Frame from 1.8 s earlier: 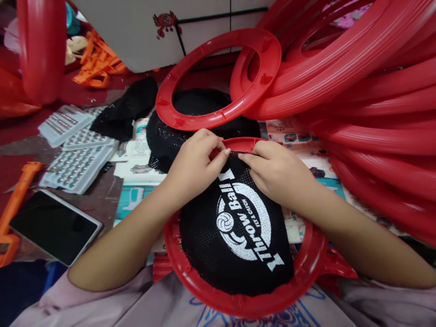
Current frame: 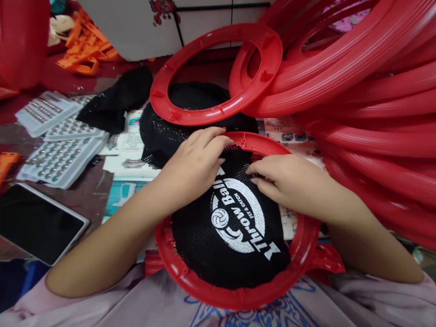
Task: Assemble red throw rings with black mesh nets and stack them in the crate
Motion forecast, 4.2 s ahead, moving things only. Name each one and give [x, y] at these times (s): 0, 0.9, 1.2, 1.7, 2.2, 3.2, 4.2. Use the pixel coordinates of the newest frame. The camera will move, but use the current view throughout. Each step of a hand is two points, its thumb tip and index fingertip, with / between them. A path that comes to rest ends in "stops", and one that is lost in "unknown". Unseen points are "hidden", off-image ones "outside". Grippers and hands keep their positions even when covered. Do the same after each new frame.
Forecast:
left hand: [219, 157]/[230, 144] [243, 149]/[243, 156] [241, 146]/[236, 153] [238, 145]/[234, 152] [237, 144]/[233, 152] [241, 161]/[255, 151] [237, 160]/[253, 147]
right hand: [258, 176]/[249, 175] [262, 167]/[251, 170] [262, 160]/[247, 162] [258, 158]/[247, 159] [257, 158]/[245, 159] [276, 153]/[259, 146] [270, 146]/[259, 140]

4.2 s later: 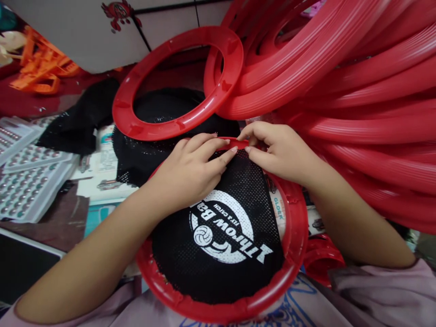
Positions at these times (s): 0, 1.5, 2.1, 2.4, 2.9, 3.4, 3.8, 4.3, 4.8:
red ring half with black Throw Ball mesh: [222, 229] [238, 232] [236, 227] [237, 228] stops
left hand: [220, 168]/[236, 153] [220, 166]/[221, 160] [211, 152]/[210, 161] [210, 152]/[210, 161] [209, 153]/[208, 161] [208, 153]/[209, 160] [209, 149]/[209, 157] [210, 151]/[211, 155] [221, 174]/[232, 157]
right hand: [251, 150]/[239, 145] [246, 171]/[245, 174] [243, 163]/[230, 162] [242, 162]/[232, 161] [242, 162]/[231, 160] [241, 162]/[231, 160] [240, 161]/[230, 159] [242, 166]/[233, 163] [249, 152]/[231, 142]

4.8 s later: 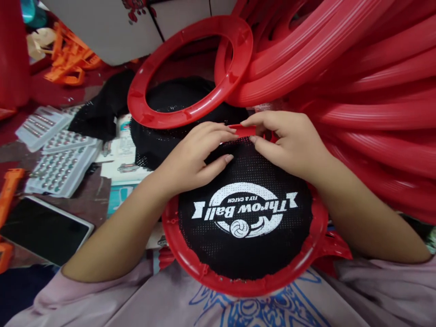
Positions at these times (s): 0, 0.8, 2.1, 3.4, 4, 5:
red ring half with black Throw Ball mesh: [244, 212] [243, 212] [240, 211] [259, 222] [250, 218] [251, 217]
left hand: [229, 157]/[241, 141] [229, 153]/[240, 139] [230, 153]/[237, 139] [229, 157]/[231, 153] [240, 140]/[244, 144] [239, 137]/[237, 142]
right hand: [258, 136]/[239, 126] [252, 132]/[237, 127] [253, 131]/[245, 121] [254, 156]/[263, 160] [265, 142]/[267, 147] [275, 138]/[274, 146]

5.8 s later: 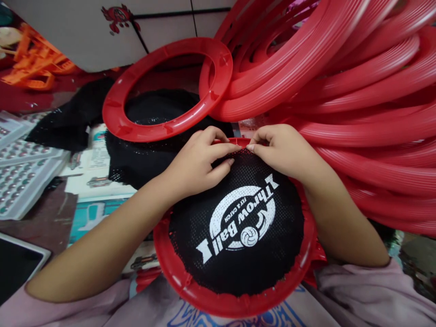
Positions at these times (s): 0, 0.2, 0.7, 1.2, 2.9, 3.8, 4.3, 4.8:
left hand: [231, 160]/[241, 149] [232, 161]/[241, 151] [231, 163]/[243, 151] [220, 156]/[221, 148] [248, 159]/[252, 164] [238, 150]/[237, 155] [242, 155]/[240, 157] [243, 156]/[241, 158]
right hand: [252, 147]/[251, 153] [250, 146]/[250, 152] [251, 148]/[250, 154] [253, 157]/[253, 156] unknown

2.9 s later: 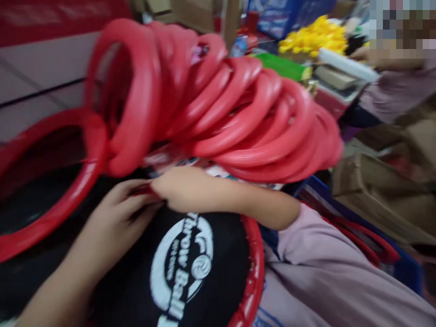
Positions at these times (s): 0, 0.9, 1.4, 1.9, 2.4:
red ring half with black Throw Ball mesh: [174, 271] [179, 281] stops
left hand: [161, 202]/[170, 203] [150, 199]/[154, 201] [156, 200]/[161, 200] stops

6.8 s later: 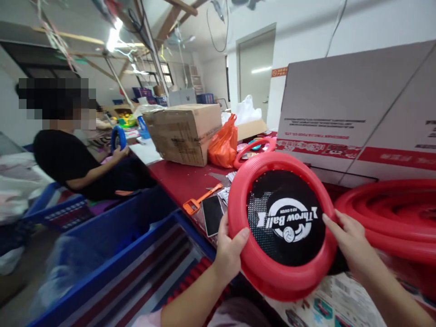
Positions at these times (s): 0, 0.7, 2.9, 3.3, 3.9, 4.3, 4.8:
red ring half with black Throw Ball mesh: [281, 229] [320, 159] [299, 176] [305, 170] [311, 148] stops
red ring half without mesh: [281, 218] [364, 152] hidden hidden [321, 154] [321, 153] [318, 150]
left hand: [249, 226]/[237, 211] [302, 159]/[306, 153] [331, 162]/[301, 142] [314, 153]/[305, 140] [321, 179]/[304, 141] [317, 186]/[298, 144] [318, 189]/[294, 145]
right hand: [324, 214]/[330, 208] [339, 202]/[353, 170] unknown

